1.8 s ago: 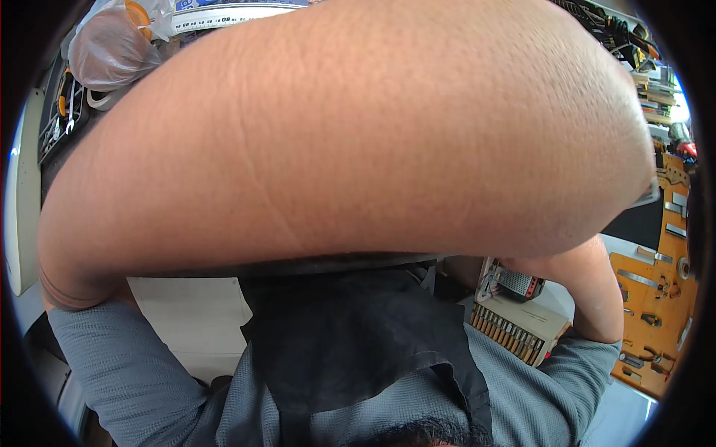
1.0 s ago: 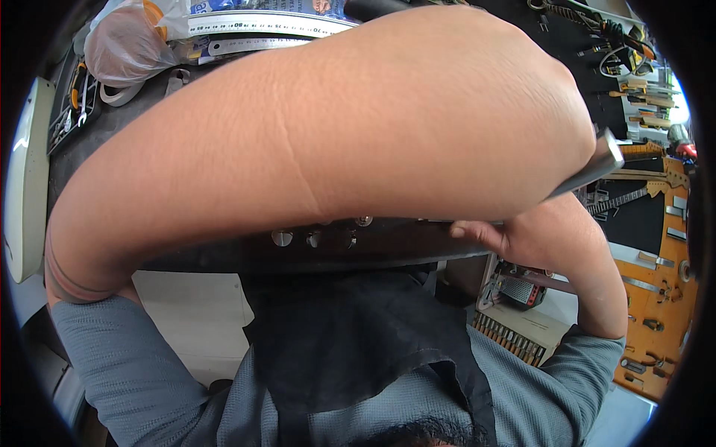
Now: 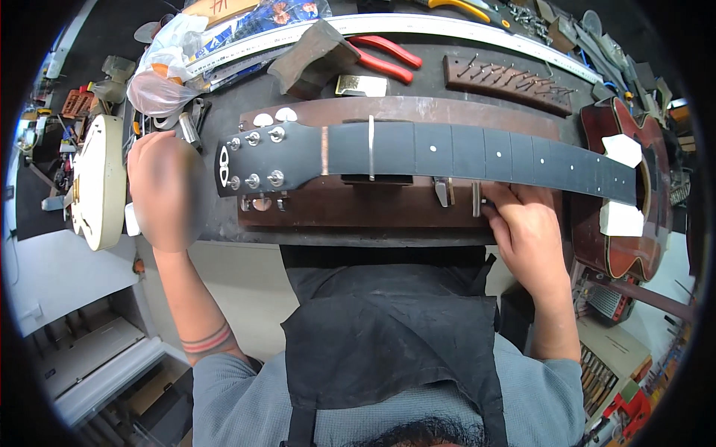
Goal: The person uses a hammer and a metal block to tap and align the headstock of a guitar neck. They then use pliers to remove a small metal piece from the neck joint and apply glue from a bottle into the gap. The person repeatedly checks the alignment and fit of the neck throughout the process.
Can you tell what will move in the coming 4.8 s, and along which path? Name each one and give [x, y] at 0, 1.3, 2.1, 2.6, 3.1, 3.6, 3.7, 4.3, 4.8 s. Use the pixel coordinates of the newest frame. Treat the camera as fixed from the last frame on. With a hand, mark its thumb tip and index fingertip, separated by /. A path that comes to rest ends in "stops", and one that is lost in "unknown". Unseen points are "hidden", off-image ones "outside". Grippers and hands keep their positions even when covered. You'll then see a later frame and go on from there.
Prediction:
acoustic guitar with dark red body: [499, 156] hidden hidden hidden hidden hidden hidden [688, 175] [513, 148]
small hammer with black handle: [188, 130] [173, 152] stops
blue-handled T-shaped tool: [481, 199] [504, 193] stops

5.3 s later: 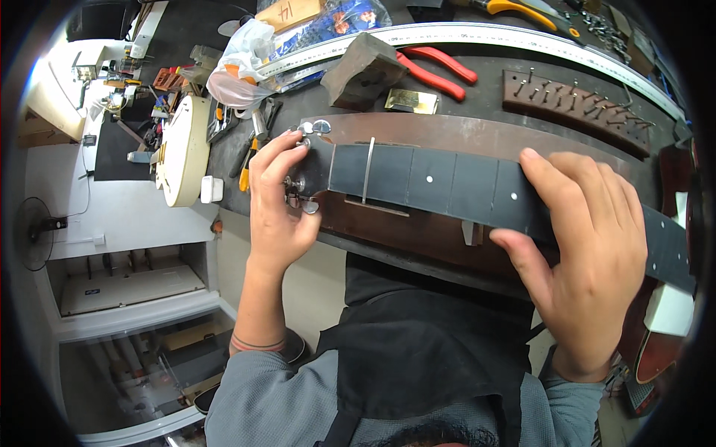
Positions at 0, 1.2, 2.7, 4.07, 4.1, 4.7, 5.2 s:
acoustic guitar with dark red body: [509, 196] [505, 211] [575, 209] stops
small metal block with a hole: [471, 232] hidden [457, 225] [372, 171] stops
left hand: [307, 192]/[301, 147] [365, 224]/[350, 212] [322, 196]/[298, 116] [355, 148]/[372, 158] [355, 146]/[373, 158] [355, 142]/[377, 158] [354, 137]/[380, 153]
right hand: [508, 236]/[539, 159] [496, 261]/[530, 159] [479, 274]/[460, 226] [391, 189]/[395, 128] [387, 190]/[392, 126] [385, 187]/[392, 129] [378, 184]/[383, 122]

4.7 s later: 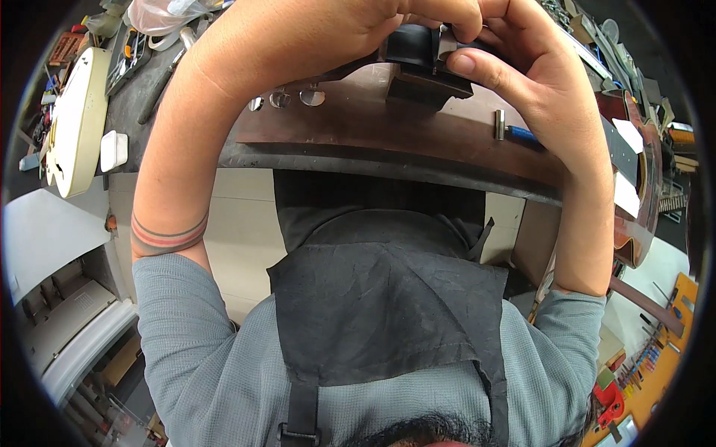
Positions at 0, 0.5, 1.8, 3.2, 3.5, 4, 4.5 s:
small hammer with black handle: [162, 80] [162, 80] [162, 80] [399, 23] [356, 25] hidden outside
small metal block with a hole: [446, 45] [445, 43] [448, 52] [423, 62] [418, 51] stops
left hand: [409, 22]/[461, 35] [407, 17]/[459, 32] [413, 38]/[459, 45] [337, 9]/outside [344, 14]/[359, 7] unknown
right hand: [453, 65]/[459, 19] [449, 60]/[452, 11] [449, 72]/[460, 3] [431, 94]/[444, 15] [427, 97]/[439, 22] [430, 96]/[443, 22] [429, 94]/[441, 16]

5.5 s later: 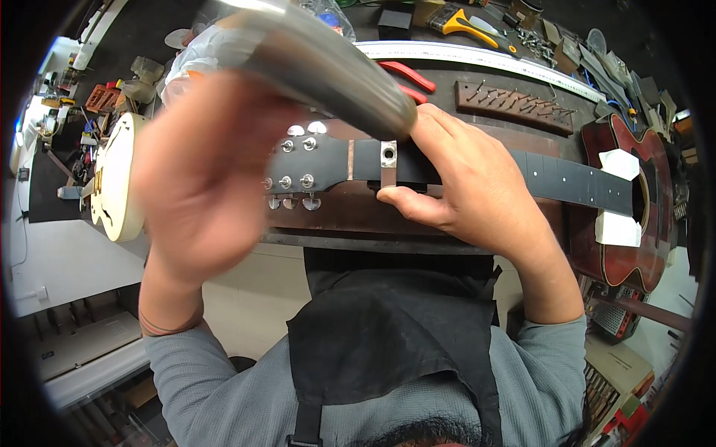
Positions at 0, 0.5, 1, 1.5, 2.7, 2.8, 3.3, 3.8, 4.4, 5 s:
acoustic guitar with dark red body: [535, 174] [535, 174] [535, 174] [445, 150] hidden hidden hidden hidden [637, 225] [494, 153]
small hammer with black handle: [296, 67] [215, 98] [204, 142] [200, 167] stops
small metal block with a hole: [388, 161] [392, 153] [417, 151] [426, 150] hidden hidden hidden hidden hidden [464, 164]
left hand: [278, 125]/[311, 78] [219, 117]/[228, 103] [237, 161]/[225, 138] [278, 181]/[281, 139] unknown
right hand: [395, 188]/[402, 120] [400, 190]/[401, 120] [414, 188]/[410, 118] [412, 196]/[418, 117] unknown

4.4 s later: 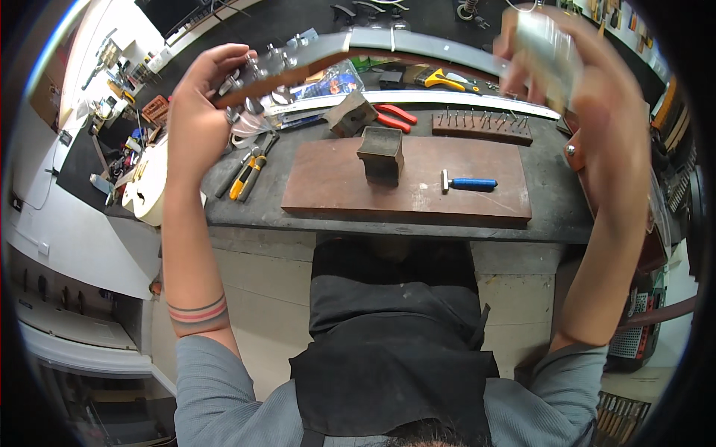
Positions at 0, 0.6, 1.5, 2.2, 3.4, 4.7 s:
acoustic guitar with dark red body: [475, 58] [452, 134] [406, 138] stops
small metal block with a hole: [543, 54] [440, 165] hidden hidden hidden hidden
yellow and gray cutting pliers: hidden hidden [258, 162] [252, 165] [353, 227] [350, 224]
left hand: [226, 109]/[247, 49] [289, 165]/[304, 124] [254, 185]/[243, 167] [242, 173]/[256, 177] [353, 285]/[356, 244] [363, 268]/[358, 255]
right hand: [544, 123]/[518, 45] [436, 183]/[450, 155] [428, 151]/[415, 121] [419, 167]/[411, 127] [411, 165]/[400, 131] [411, 170]/[388, 137]

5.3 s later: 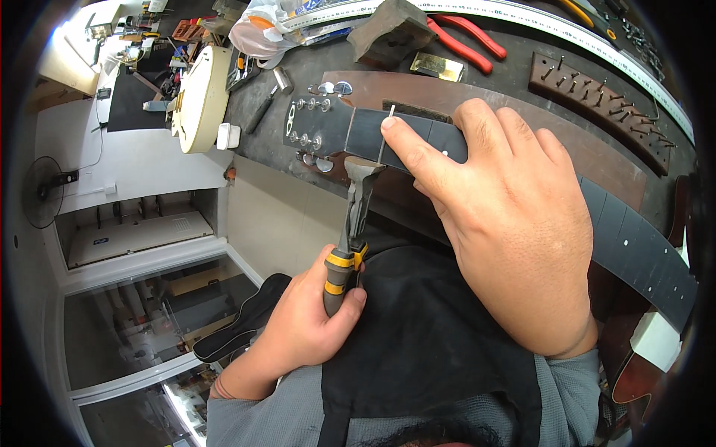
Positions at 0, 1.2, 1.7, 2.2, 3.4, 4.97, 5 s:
small hammer with black handle: [265, 104] [265, 104] [265, 104] [265, 104] [265, 104] [267, 88] [265, 88]
small metal block with a hole: hidden hidden [516, 140] [516, 140] [420, 268] [555, 90] [554, 90]
yellow and gray cutting pliers: [350, 240] [242, 32] outside [264, 68] [245, 105] stops
left hand: [356, 293]/[359, 271] [270, 68]/[290, 45] [347, 15]/outside [277, 72]/[265, 69] [345, 254]/[376, 243] [265, 100]/[265, 96] [263, 101]/[265, 97]
right hand: [451, 185]/[412, 132] [453, 198]/[436, 121] [440, 211]/[457, 128] [498, 276]/[490, 248] [348, 301]/[342, 265] [423, 154]/[423, 71] [422, 153]/[422, 71]

